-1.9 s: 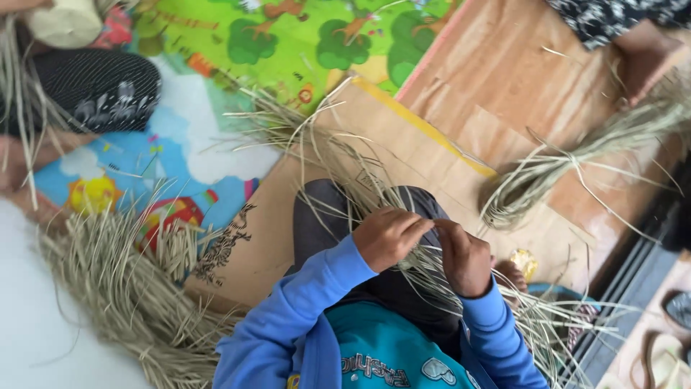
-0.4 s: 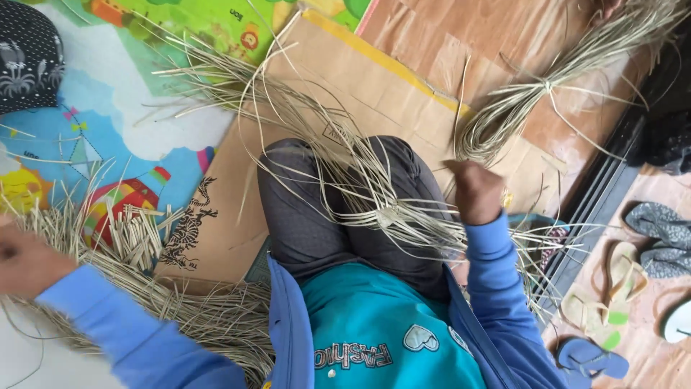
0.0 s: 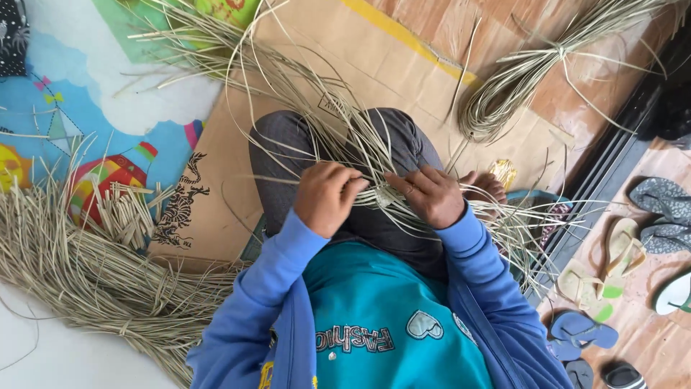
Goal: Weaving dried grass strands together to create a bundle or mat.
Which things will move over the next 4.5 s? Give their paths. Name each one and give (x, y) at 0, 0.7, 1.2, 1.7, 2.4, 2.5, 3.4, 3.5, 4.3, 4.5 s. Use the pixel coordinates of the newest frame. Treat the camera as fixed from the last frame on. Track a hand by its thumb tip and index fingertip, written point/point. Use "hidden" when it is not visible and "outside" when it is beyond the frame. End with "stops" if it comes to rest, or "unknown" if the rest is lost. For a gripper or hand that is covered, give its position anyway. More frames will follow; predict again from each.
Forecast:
partly woven grass piece: (382, 194) (381, 203) (379, 204) (376, 208) (386, 200) (392, 202) (382, 206) (381, 207) stops
left hand: (360, 179)/(356, 178) (369, 196)/(368, 197) (368, 199)/(367, 201) (363, 203)/(368, 205) (368, 197)/(373, 196) (371, 198)/(374, 198) (365, 205)/(365, 206) (365, 206)/(364, 208) (368, 208)/(372, 208) (368, 208)/(371, 209)
right hand: (403, 178)/(383, 173) (388, 191)/(393, 189) (382, 191)/(388, 192) (379, 194)/(383, 194) (398, 185)/(400, 179) (406, 189)/(410, 185) (431, 253)/(424, 249) (489, 259)/(488, 245) (375, 210)/(369, 204) (368, 194)/(366, 197)

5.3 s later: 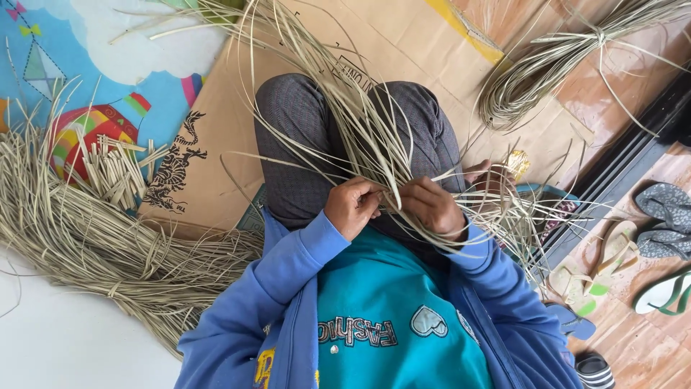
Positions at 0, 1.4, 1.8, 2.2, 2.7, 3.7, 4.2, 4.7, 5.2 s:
right hand: (392, 202)/(394, 203) (398, 209)/(399, 202) (391, 181)/(391, 180) (389, 185)/(393, 183) (403, 203)/(402, 198) (422, 215)/(403, 213) (412, 202)/(404, 199) (388, 175)/(394, 178) (403, 191)/(413, 192)

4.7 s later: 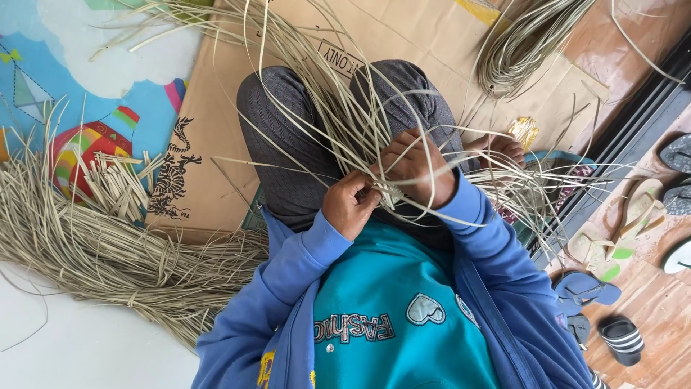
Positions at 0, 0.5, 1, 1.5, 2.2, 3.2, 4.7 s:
partly woven grass piece: (388, 192) (386, 191) (386, 187) (385, 190) (382, 188) (381, 178) (378, 181)
left hand: (378, 193)/(375, 195) (380, 183)/(376, 192) (374, 185)/(375, 193) (378, 185)/(371, 189) (382, 188)/(375, 186) (377, 173)/(373, 178) (357, 138)/(353, 149)
right hand: (373, 165)/(382, 167) (391, 179)/(402, 180) (387, 201)/(396, 203) (416, 200)/(401, 199) (400, 190)/(403, 184) (492, 152)/(516, 146) (386, 198)/(377, 194)

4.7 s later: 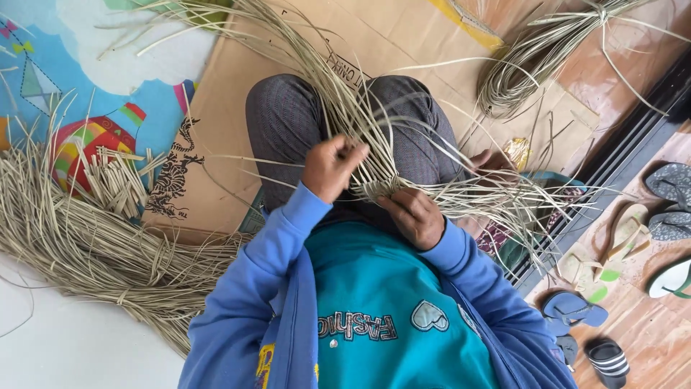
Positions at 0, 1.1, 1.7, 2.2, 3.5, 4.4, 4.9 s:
left hand: (364, 146)/(358, 156) (363, 184)/(363, 194) (381, 182)/(374, 185) (361, 177)/(367, 174) (364, 184)/(359, 176) (372, 189)/(367, 197) (371, 180)/(369, 180)
right hand: (387, 205)/(379, 200) (390, 212)/(378, 203) (386, 208)/(384, 199) (389, 206)/(392, 198) (373, 170)/(363, 166) (364, 169)/(359, 180) (373, 198)/(375, 191)

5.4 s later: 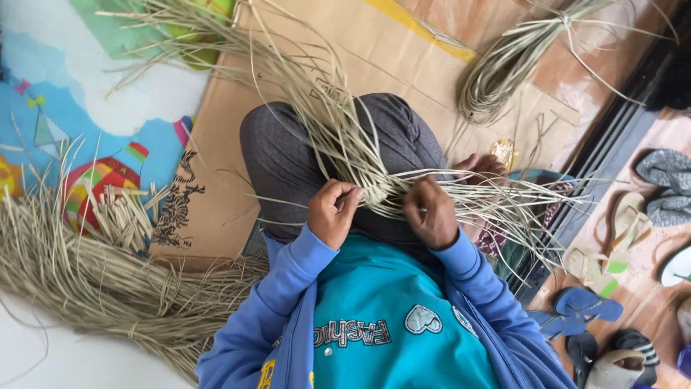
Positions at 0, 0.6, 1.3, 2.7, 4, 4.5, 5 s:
partly woven grass piece: (376, 192) (385, 195) (389, 205) stops
single dried grass strand: hidden hidden (487, 139) (430, 216) (261, 203) (371, 206) (370, 201)
left hand: (359, 189)/(359, 192) (366, 192)/(363, 196) (326, 195)/(326, 192) (417, 240)/(419, 227) outside (335, 216)/(345, 203) (367, 211)/(370, 201)
right hand: (405, 198)/(410, 199) (501, 216)/(520, 198) (486, 145)/(491, 138) (428, 248)/(428, 240) (519, 88)/(517, 92) (433, 186)/(432, 174) (384, 199)/(374, 190)

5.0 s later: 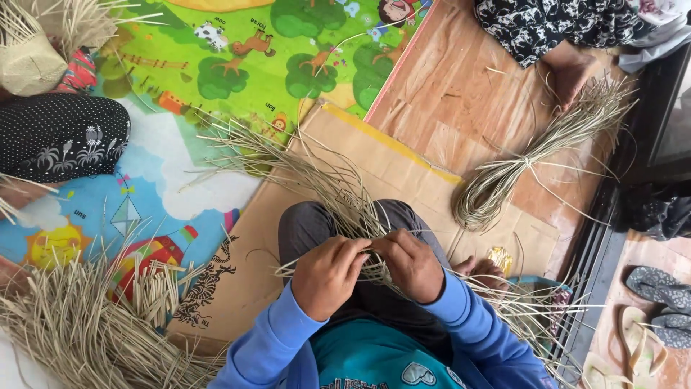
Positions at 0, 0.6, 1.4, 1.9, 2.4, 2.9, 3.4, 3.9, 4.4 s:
single dried grass strand: (367, 249) (345, 205) (329, 191) (361, 223) (378, 239) (375, 234) (356, 216) (381, 225) (361, 222)
left hand: (364, 253)/(366, 244) (239, 196)/(246, 189) (90, 238)/(91, 234) (284, 214)/(290, 215) (373, 247)/(375, 255) (371, 235)/(369, 243) (248, 240)/(252, 232) (365, 226)/(368, 229) (335, 222)/(335, 223)
right hand: (379, 251)/(370, 241) (445, 221)/(429, 218) (579, 149)/(577, 154) (435, 216)/(426, 215) (390, 239)/(382, 235) (384, 233)/(387, 236) (468, 201)/(467, 199) (393, 218)/(391, 217) (372, 220)/(374, 218)

